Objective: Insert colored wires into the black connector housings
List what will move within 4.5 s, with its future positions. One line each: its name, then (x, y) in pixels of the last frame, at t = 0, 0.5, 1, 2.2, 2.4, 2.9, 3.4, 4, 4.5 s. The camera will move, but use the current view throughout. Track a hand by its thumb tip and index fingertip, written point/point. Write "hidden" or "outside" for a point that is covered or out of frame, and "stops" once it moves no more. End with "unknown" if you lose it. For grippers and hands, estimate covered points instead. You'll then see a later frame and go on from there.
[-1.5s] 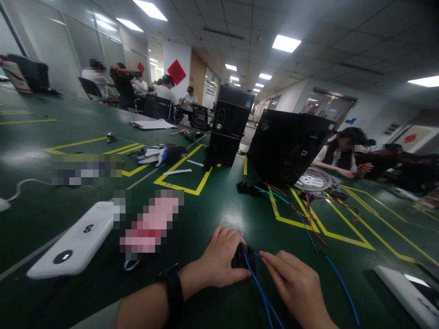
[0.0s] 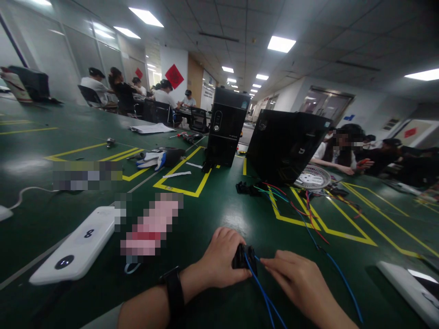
black connector housing: (244, 258) (243, 257) (243, 258) (242, 257) (242, 258) (242, 257) (242, 257) (239, 250) (238, 247)
blue wire: (274, 268) (272, 263) (275, 265) (272, 271) (275, 265) (274, 264) (276, 263) (316, 247) (332, 218)
left hand: (250, 273)/(245, 250) (250, 274)/(245, 250) (249, 272)/(245, 250) (249, 272)/(244, 250) (249, 272)/(245, 250) (248, 273)/(244, 249) (248, 273)/(244, 248) (247, 264)/(240, 242) (246, 260)/(239, 241)
right hand: (269, 265)/(260, 264) (266, 262)/(258, 255) (271, 261)/(264, 257) (266, 268)/(258, 266) (272, 261)/(266, 258) (271, 262)/(266, 260) (272, 262)/(268, 260) (316, 233)/(310, 232) (332, 194)/(329, 192)

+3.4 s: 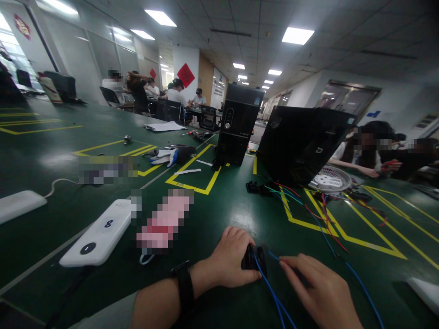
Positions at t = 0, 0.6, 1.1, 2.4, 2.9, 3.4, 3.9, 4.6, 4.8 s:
black connector housing: (253, 259) (250, 251) (249, 248) stops
blue wire: (289, 269) (335, 256) (355, 225) (292, 194) (292, 194) (291, 192) (284, 193) stops
blue wire: (276, 298) (276, 298) (276, 298) (276, 298) (276, 298) (276, 298) (272, 277) (275, 277) (277, 277)
left hand: (259, 275)/(255, 250) (259, 267)/(251, 243) (257, 262)/(250, 242) (259, 262)/(252, 239) (259, 262)/(253, 239) (258, 263)/(252, 241) (257, 264)/(253, 242) (258, 259)/(253, 241) (257, 257)/(251, 241)
right hand: (286, 267)/(281, 264) (336, 240)/(328, 238) (359, 199)/(353, 197) (260, 187)/(262, 184) (257, 185)/(260, 182) (255, 184)/(257, 180) (263, 243)/(263, 262) (261, 267)/(259, 267) (264, 268)/(258, 265)

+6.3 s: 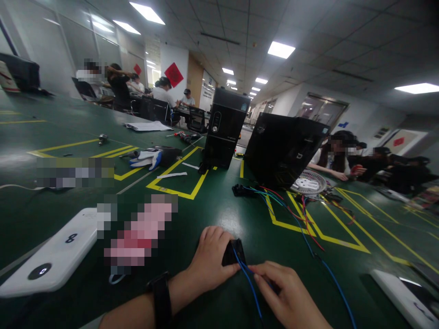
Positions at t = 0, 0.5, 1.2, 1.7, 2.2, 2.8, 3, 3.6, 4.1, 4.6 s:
blue wire: (262, 281) (260, 275) (260, 279) (265, 281) (300, 260) (306, 258) (296, 245) (274, 208) (271, 207) (271, 202)
right hand: (257, 277)/(246, 274) (257, 270)/(246, 264) (250, 274)/(238, 268) (257, 278)/(244, 267) (291, 251)/(286, 240) (302, 239)/(295, 232) (288, 226)/(279, 217) (247, 191)/(249, 189) (244, 192)/(246, 189) (242, 189)/(243, 187)

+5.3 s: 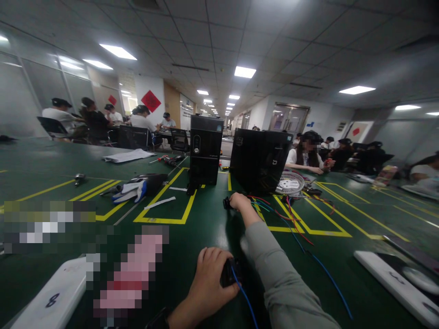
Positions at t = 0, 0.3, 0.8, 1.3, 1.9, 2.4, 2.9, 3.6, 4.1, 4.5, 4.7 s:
blue wire: (261, 208) (263, 207) (250, 207) stops
blue wire: (248, 302) (248, 302) (248, 302) (249, 300) (252, 304) (262, 301) (275, 297) (276, 299) (270, 308) (292, 281) (308, 260)

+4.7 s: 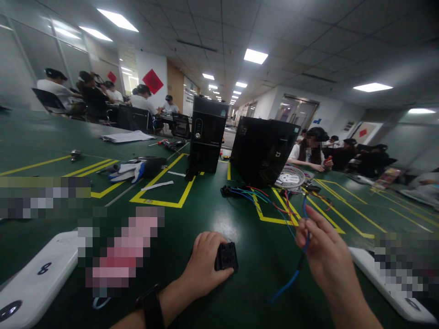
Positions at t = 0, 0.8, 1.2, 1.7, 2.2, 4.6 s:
black connector housing: (227, 257) (223, 250) (224, 249) (223, 250) (223, 251) (225, 191)
blue wire: (304, 252) (261, 202) (262, 202) (262, 201) (261, 201) (254, 211)
left hand: (228, 267)/(228, 249) (224, 258)/(224, 234) (225, 259)/(225, 235) (226, 259)/(225, 235) (228, 264)/(227, 236) (227, 200)/(226, 187)
right hand: (306, 221)/(305, 208) (232, 184)/(233, 181) (227, 187)/(228, 184) (227, 188)/(228, 186) (226, 187)/(227, 184) (301, 193)/(300, 194)

